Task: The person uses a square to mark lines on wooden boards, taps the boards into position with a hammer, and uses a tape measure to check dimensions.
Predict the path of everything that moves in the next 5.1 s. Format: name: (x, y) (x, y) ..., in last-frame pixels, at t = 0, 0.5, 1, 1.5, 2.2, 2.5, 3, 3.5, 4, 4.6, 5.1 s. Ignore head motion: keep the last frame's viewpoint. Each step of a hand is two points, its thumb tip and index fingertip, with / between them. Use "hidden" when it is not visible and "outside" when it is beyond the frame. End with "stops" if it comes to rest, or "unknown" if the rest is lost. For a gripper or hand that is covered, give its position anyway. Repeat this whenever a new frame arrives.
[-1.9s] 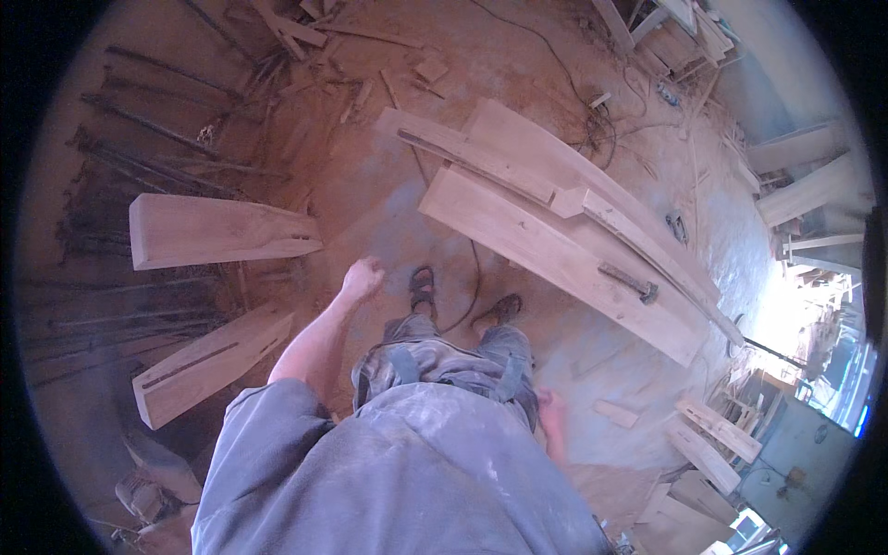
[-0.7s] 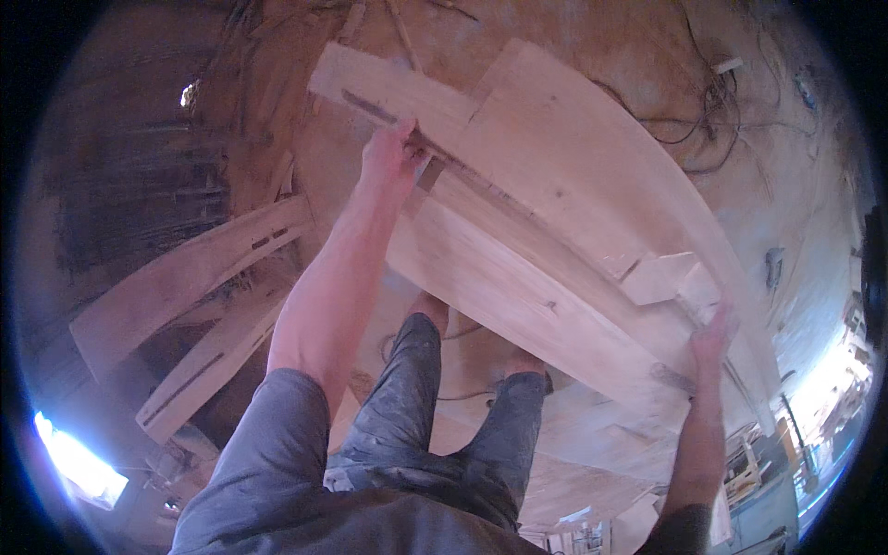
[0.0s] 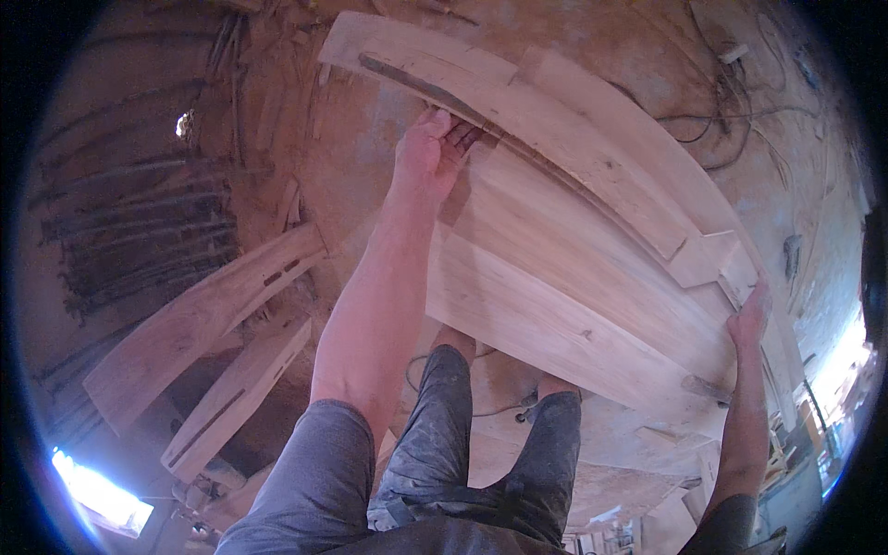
long notched wooden beam: (737, 272) (738, 266) (730, 263) (755, 294) (744, 274) (744, 266) (745, 258) (759, 277) (756, 270) (756, 272) (754, 278)
left hand: (441, 108)/(455, 98) (466, 131)/(463, 117) (465, 147)/(459, 128) (415, 125)/(413, 115) (378, 127)/(381, 117) (387, 123)/(391, 121) (414, 130)/(416, 123) (442, 125)/(431, 108) (433, 119)/(420, 104) (445, 121)/(426, 102) (470, 133)/(449, 115)
right hand: (744, 311)/(762, 271) (749, 311)/(765, 271) (731, 308)/(751, 274) (738, 314)/(765, 283) (762, 322)/(778, 302) (760, 311)/(778, 290) (749, 308)/(774, 279) (761, 313)/(781, 283) (758, 299)/(777, 276) (754, 305)/(776, 285) (758, 308)/(778, 283)

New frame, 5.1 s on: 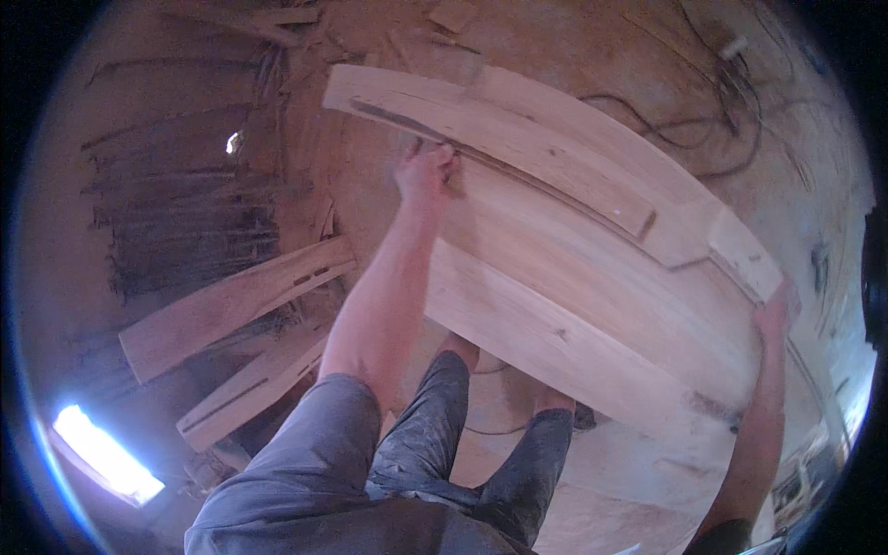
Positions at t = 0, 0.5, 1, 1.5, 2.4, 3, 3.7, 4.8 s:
long notched wooden beam: (748, 261) (745, 257) (737, 246) (721, 239) (773, 270) (816, 350) outside outside
left hand: (444, 147)/(429, 134) (448, 150)/(434, 141) (407, 156)/(394, 141) (643, 162)/(639, 126) (640, 163)/(632, 136) (634, 153)/(624, 128) (486, 315)/(505, 279) (526, 421)/(552, 402)
right hand: (765, 301)/(785, 270) (774, 309)/(790, 274) (749, 286)/(775, 257) (751, 288)/(774, 261) (661, 364)/(692, 341) (461, 468)/(474, 460) (390, 438)/(399, 433) (314, 387)/(317, 376)

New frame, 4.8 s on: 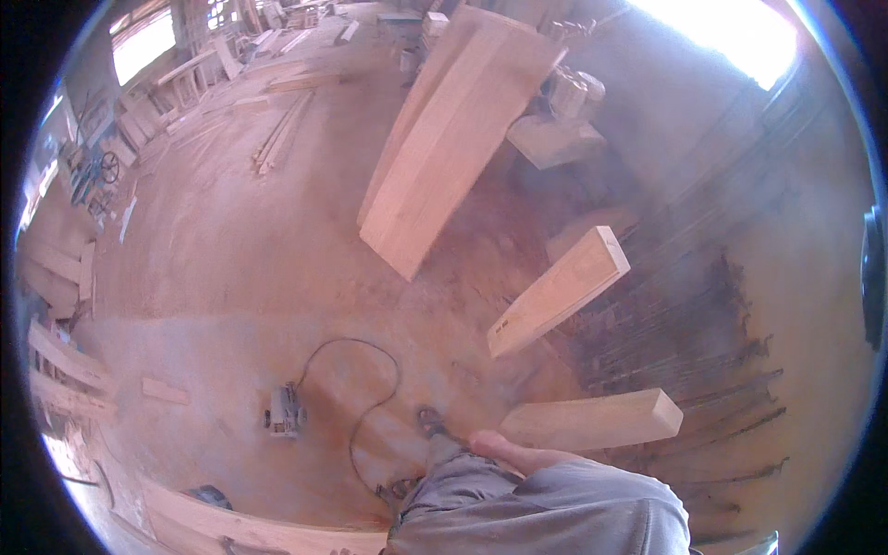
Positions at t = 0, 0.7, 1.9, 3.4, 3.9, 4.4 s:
metal try square: (213, 422) (213, 422) (213, 422) (213, 422) (213, 422) (179, 450)
left hand: (348, 529)/(342, 528) (352, 514)/(339, 514) (390, 541)/(384, 542) (241, 475)/(238, 475) (227, 478)/(225, 478) (240, 475)/(243, 475)
right hand: (469, 446)/(471, 445) (518, 421)/(519, 423) (444, 385)/(446, 384) (253, 407)/(254, 407) (245, 399)/(246, 398) (181, 448)/(182, 447)

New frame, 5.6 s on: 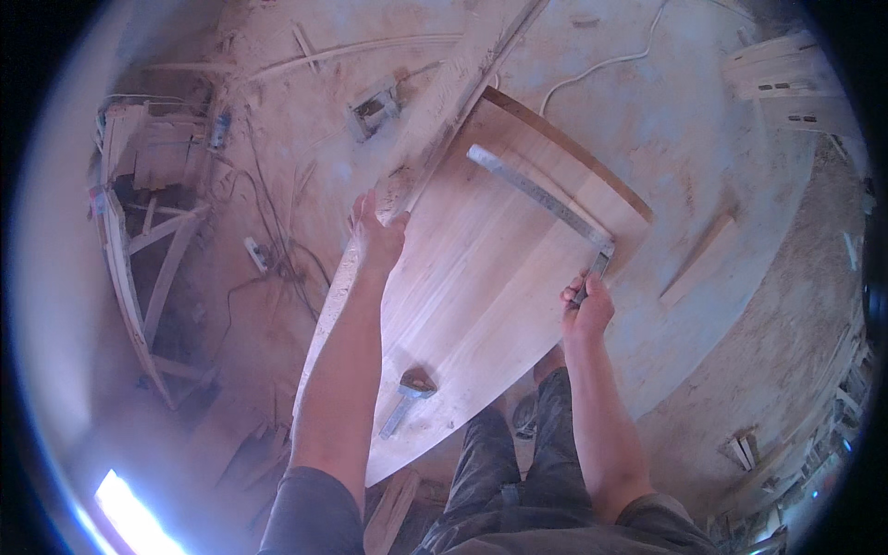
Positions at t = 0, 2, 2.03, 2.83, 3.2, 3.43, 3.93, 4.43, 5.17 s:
long notched wooden beam: (344, 277) (374, 249) (374, 249) (375, 248) (378, 249) (377, 249) (379, 241) (349, 319) (349, 319)
metal try square: (555, 205) (540, 187) (540, 187) (541, 187) (543, 184) (541, 183) (545, 185) (562, 325) (445, 410)
left hand: (402, 216)/(370, 192) (406, 227)/(367, 184) (406, 226)/(367, 184) (405, 226)/(367, 184) (404, 227)/(366, 185) (405, 227)/(367, 183) (408, 223)/(367, 182) (510, 363)/(483, 331) (408, 499)/(409, 497)
right hand: (594, 273)/(587, 274) (593, 258)/(580, 259) (594, 257)/(580, 258) (597, 254)/(583, 255) (598, 254)/(582, 255) (596, 252)/(581, 255) (597, 254)/(584, 256) (605, 376)/(598, 382) (481, 476)/(473, 478)

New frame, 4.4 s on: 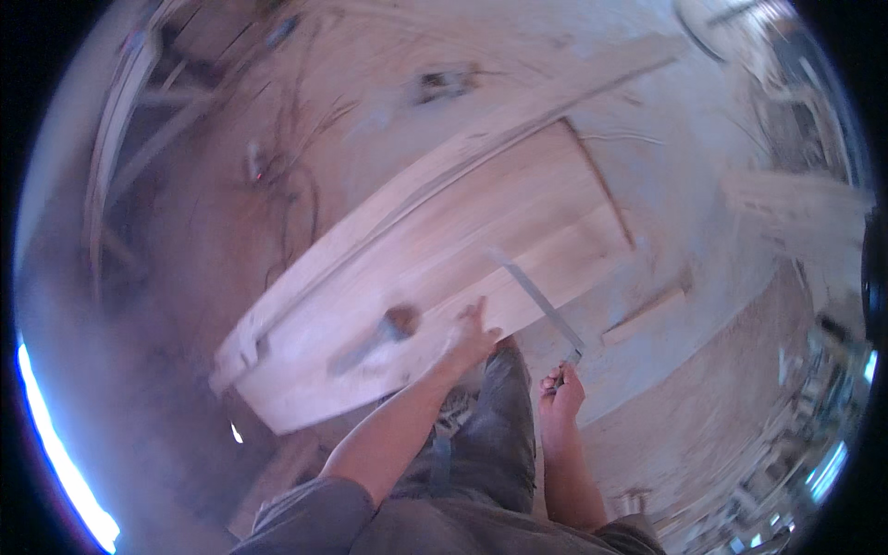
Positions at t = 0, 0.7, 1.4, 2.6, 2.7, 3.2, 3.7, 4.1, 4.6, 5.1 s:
long notched wooden beam: (333, 250) (333, 250) (333, 250) (333, 250) (333, 250) (313, 259) (299, 270) (293, 273) stops
metal try square: (547, 308) (388, 378) (336, 408) (316, 387) (314, 389) (307, 383) (296, 377) stops
left hand: (494, 328)/(477, 294) (314, 458)/(314, 457) (285, 448)/(285, 441) (257, 369)/(252, 350) (251, 372)/(246, 355) (256, 342)/(238, 318) (252, 347)/(231, 319) (248, 349)/(230, 320) (249, 350)/(236, 323) (249, 348)/(237, 323)
right hand: (569, 361)/(563, 364) (433, 432)/(423, 434) (369, 444)/(362, 446) (326, 428)/(322, 425) (324, 429)/(320, 426) (312, 423)/(309, 421) (306, 421)/(303, 418) stops

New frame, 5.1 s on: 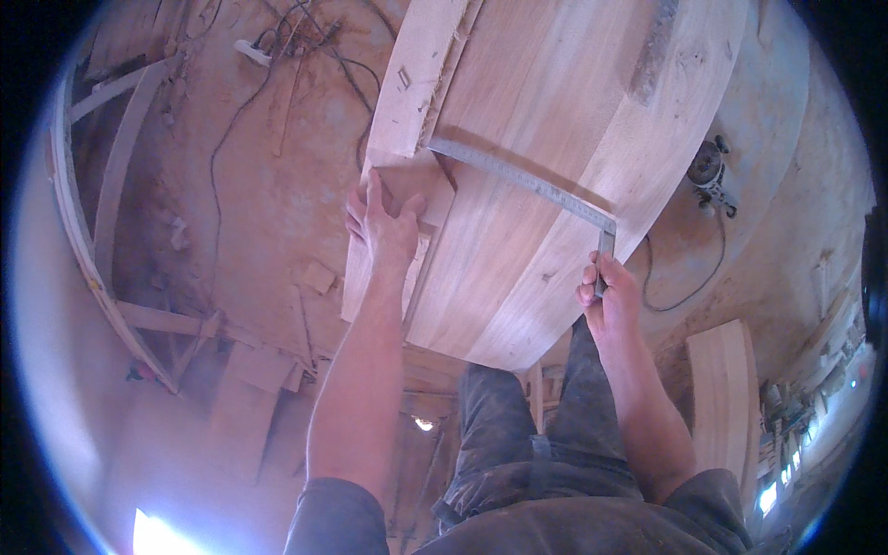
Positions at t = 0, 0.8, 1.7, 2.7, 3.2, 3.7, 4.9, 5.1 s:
left hand: (419, 204)/(369, 174) (418, 208)/(369, 177) (443, 234)/(370, 188) stops

